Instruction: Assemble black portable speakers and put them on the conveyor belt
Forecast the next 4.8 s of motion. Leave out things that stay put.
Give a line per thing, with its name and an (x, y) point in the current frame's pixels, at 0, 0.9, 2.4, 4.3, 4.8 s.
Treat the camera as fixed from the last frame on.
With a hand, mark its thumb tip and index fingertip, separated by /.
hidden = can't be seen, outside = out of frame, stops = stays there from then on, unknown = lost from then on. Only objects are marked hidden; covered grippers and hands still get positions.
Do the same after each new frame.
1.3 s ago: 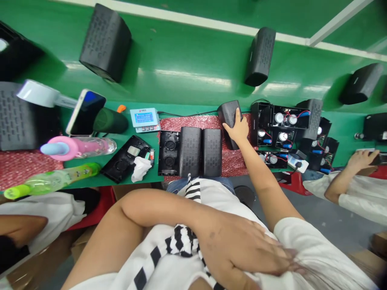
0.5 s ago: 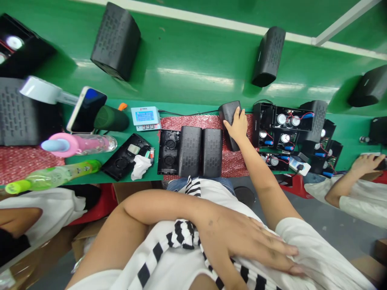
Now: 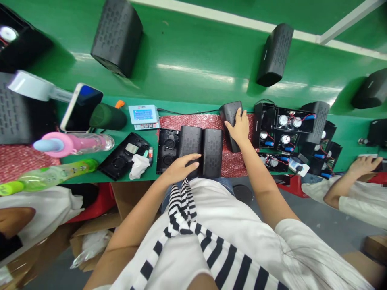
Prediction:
left hand: (199, 163)/(201, 156) (184, 155)/(185, 152) (203, 162)/(185, 144) unknown
right hand: (226, 121)/(239, 108) (226, 120)/(240, 107) (212, 163)/(217, 155) (209, 153)/(210, 144) (209, 153)/(210, 143)

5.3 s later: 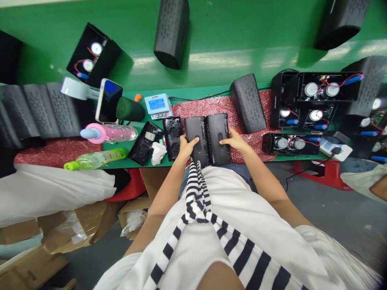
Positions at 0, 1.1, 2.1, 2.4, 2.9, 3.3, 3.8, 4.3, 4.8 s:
left hand: (197, 139)/(188, 135) (200, 148)/(188, 133) stops

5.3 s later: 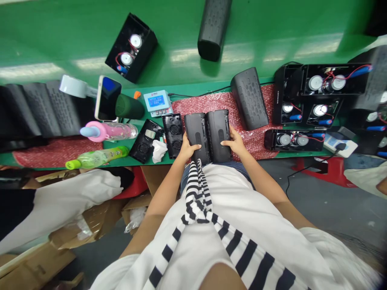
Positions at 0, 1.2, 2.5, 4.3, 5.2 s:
black portable speaker: (197, 137) hidden (198, 137) (196, 137) (186, 148)
black portable speaker: (219, 135) (219, 135) (220, 137) (227, 137) (217, 158)
right hand: (221, 143)/(226, 123) (223, 142)/(226, 123) (223, 143)/(226, 122) (222, 141)/(239, 123) (229, 144)/(232, 130)

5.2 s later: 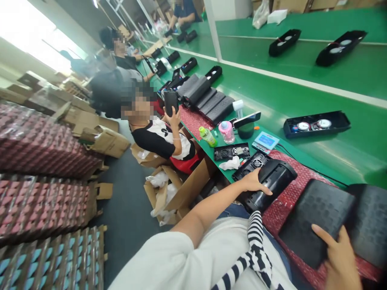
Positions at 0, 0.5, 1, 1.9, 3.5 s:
black portable speaker: (272, 184) hidden hidden (320, 100) (320, 105)
black portable speaker: (316, 222) (332, 208) (349, 195) outside outside
open black speaker housing with drivers and wires: (317, 125) (317, 125) (317, 125) (317, 125) (300, 182)

